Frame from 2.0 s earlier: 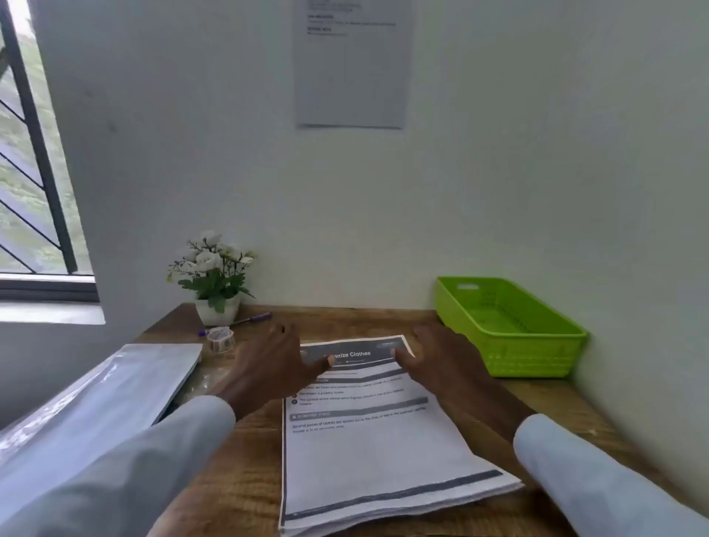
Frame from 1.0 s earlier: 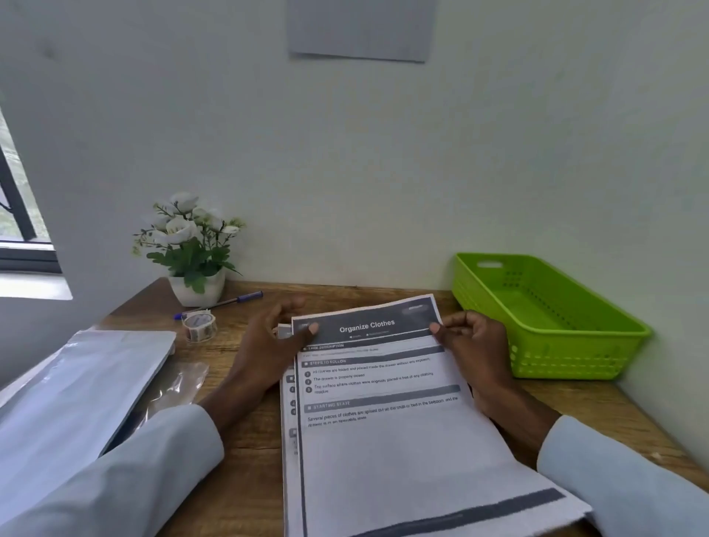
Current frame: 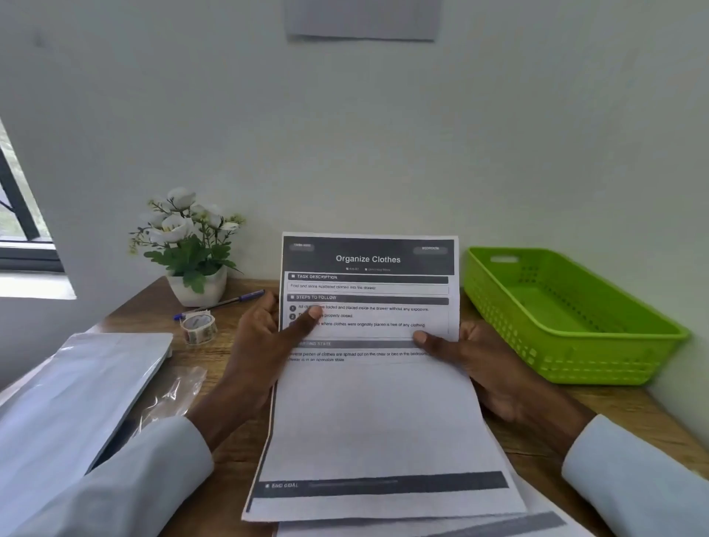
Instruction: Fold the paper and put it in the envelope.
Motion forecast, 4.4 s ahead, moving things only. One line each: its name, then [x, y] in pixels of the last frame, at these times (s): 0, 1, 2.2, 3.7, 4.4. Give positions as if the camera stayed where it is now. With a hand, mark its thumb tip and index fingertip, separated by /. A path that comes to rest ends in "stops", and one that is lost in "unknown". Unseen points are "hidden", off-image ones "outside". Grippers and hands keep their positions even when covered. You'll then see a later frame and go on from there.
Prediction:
printed Organize Clothes paper sheet: [374, 374] [384, 349] [376, 395] [379, 365] [376, 346]
left hand: [322, 313]/[313, 298] [288, 310]/[312, 321] [334, 326]/[333, 317] [341, 347]/[336, 331] [343, 319]/[346, 315]
right hand: [416, 338]/[407, 326] [442, 320]/[427, 323] [437, 328]/[438, 332] [414, 340]/[415, 325] [407, 316]/[403, 306]

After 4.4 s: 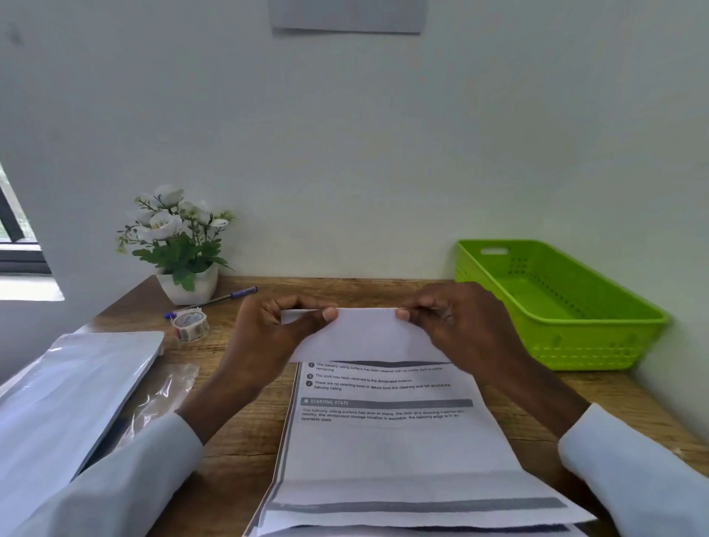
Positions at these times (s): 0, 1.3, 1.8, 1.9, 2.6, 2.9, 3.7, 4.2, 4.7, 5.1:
printed Organize Clothes paper sheet: [366, 335] [373, 373] [348, 375] stops
white envelope: [64, 407] [64, 407] [64, 407] [64, 407] [110, 442] [114, 440] [88, 447] [169, 327] [305, 311] [328, 312]
left hand: [333, 311]/[337, 308] [350, 380]/[326, 335] [324, 337]/[308, 302] [276, 310]/[269, 302] [72, 381]/[32, 381] [56, 376]/[19, 356] [10, 367]/[26, 346] [141, 250]/[162, 236] [323, 249]/[344, 246] [357, 265]/[364, 242]
right hand: [398, 308]/[393, 298] [396, 382]/[406, 340] [305, 329]/[299, 329] [247, 299]/[246, 320] [103, 392]/[128, 383] [107, 398]/[146, 360] [108, 354]/[131, 339] [244, 269]/[253, 251] [386, 290]/[392, 273] [391, 288]/[382, 280]

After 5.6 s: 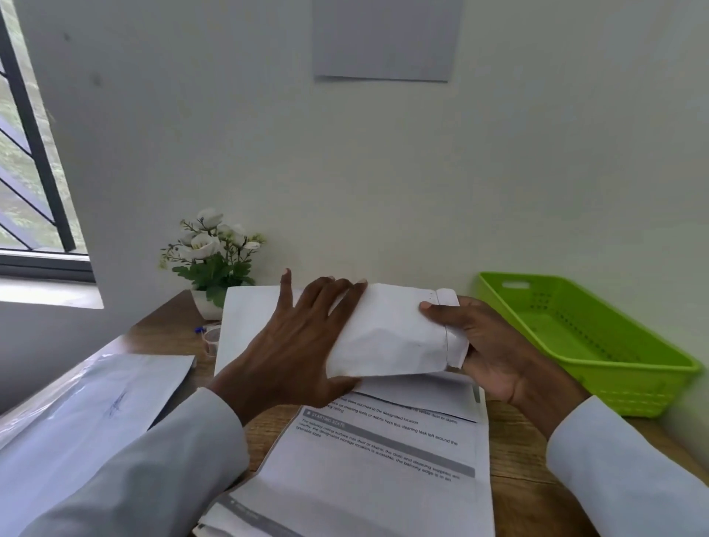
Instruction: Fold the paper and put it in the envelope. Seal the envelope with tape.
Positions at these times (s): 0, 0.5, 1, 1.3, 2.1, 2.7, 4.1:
printed Organize Clothes paper sheet: [415, 395] [397, 384] [386, 393] [419, 390] [449, 366] [455, 397] hidden
white envelope: [343, 330] [320, 330] [307, 337] [298, 336] [295, 326] [326, 349] [353, 334]
left hand: [364, 382]/[360, 283] [334, 373]/[329, 288] [323, 375]/[321, 294] [311, 380]/[312, 293] [304, 374]/[310, 282] [332, 393]/[358, 303] [355, 380]/[365, 284]
right hand: [420, 310]/[405, 301] [394, 366]/[387, 348] [383, 410]/[386, 354] [402, 383]/[406, 364] [440, 343]/[427, 329] [429, 357]/[407, 346] [417, 332]/[407, 329]

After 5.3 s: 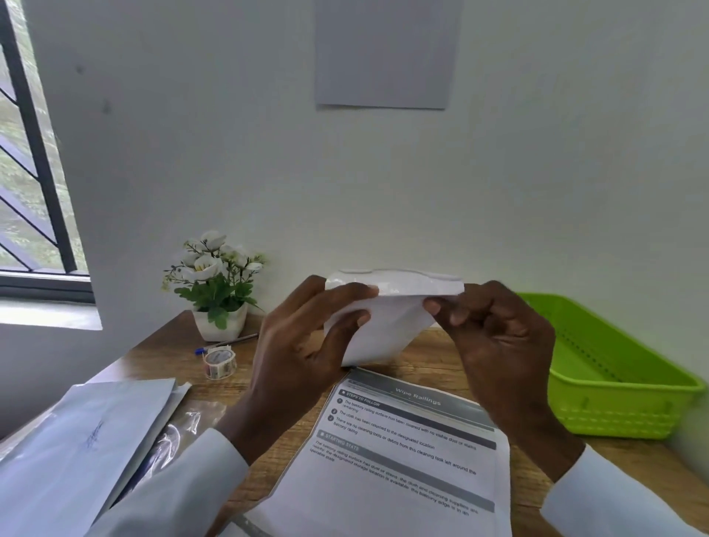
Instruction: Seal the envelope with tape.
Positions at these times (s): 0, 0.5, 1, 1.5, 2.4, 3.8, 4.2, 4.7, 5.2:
white envelope: [382, 313] [378, 333] [370, 333] [396, 289] [368, 364] [343, 435] [349, 441] [336, 440] [336, 440]
small roll of sticker tape: [219, 362] [219, 362] [219, 362] [219, 362] [219, 362] [219, 362] [219, 362] [219, 362] [206, 369]
left hand: [362, 312]/[368, 280] [358, 318]/[363, 307] [355, 314]/[361, 303] [313, 246]/[319, 239] [281, 369]/[275, 360] [266, 423]/[256, 380] [252, 413]/[255, 398] [190, 356]/[217, 345] [201, 364]/[213, 352]
right hand: [431, 307]/[452, 319] [399, 324]/[399, 309] [410, 308]/[401, 298] [343, 175]/[349, 178] [279, 297]/[284, 298] [389, 414]/[386, 403] [367, 393]/[371, 380] [237, 360]/[230, 353] [210, 372]/[207, 360]

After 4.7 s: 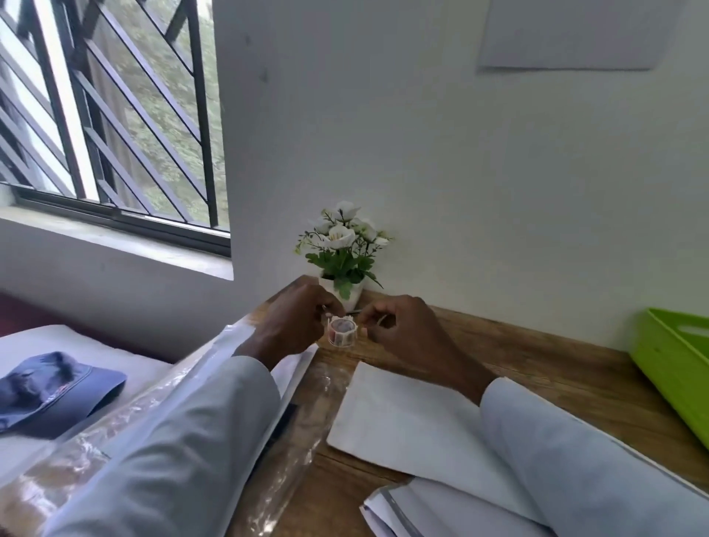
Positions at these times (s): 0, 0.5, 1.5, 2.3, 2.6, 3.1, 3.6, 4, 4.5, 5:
small pink stamp sticker: hidden hidden hidden [431, 312] [516, 320] [606, 374] [576, 398] [584, 417] [591, 421] [597, 442]
left hand: [319, 320]/[345, 314] [327, 329]/[338, 320] [340, 323]/[351, 316] [432, 340]/[424, 331] [517, 331]/[500, 340] [634, 389]/[581, 392] [567, 401]/[561, 407] [577, 417]/[569, 424] [580, 417]/[577, 420] [570, 450]/[568, 426]
right hand: [363, 332]/[358, 325] [336, 339]/[333, 327] [355, 338]/[343, 331] [453, 318]/[438, 317] [556, 342]/[526, 331] [625, 382]/[597, 379] [599, 400]/[579, 401] [602, 414]/[588, 418] [604, 417]/[594, 420] [606, 439]/[622, 446]

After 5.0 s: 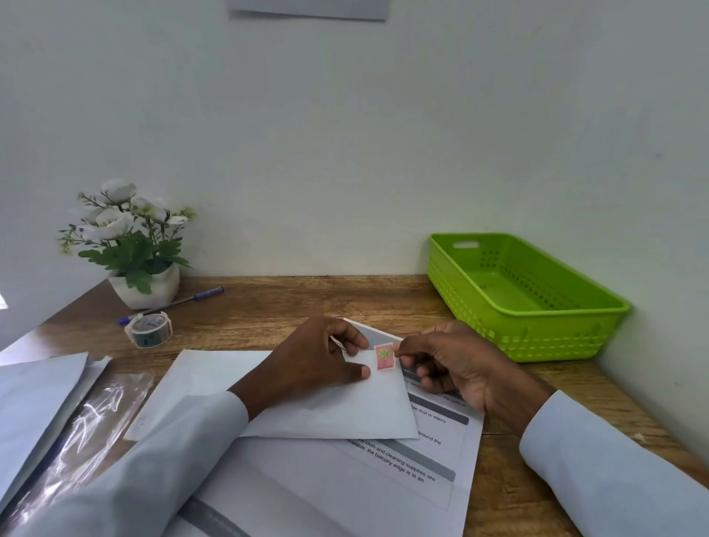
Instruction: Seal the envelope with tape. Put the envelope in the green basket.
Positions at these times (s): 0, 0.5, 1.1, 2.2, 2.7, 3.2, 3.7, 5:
white envelope: [282, 396] [279, 396] [277, 395] [277, 396] [278, 396] [286, 387] [375, 216] [493, 285]
small pink stamp sticker: [384, 357] [384, 358] [384, 359] [380, 359] [384, 361] [384, 328] [401, 33] [459, 242]
left hand: [369, 370]/[367, 351] [376, 381]/[370, 354] [376, 380]/[380, 359] [377, 377]/[376, 359] [374, 376]/[359, 350] [362, 326]/[333, 331] [375, 75]/[377, 92] [462, 260]/[435, 240]
right hand: [391, 351]/[400, 353] [393, 356]/[402, 360] [393, 358]/[398, 361] [366, 364]/[406, 366] [378, 374]/[408, 371] [381, 347]/[400, 356] [447, 195]/[444, 197] [534, 270]/[532, 258]

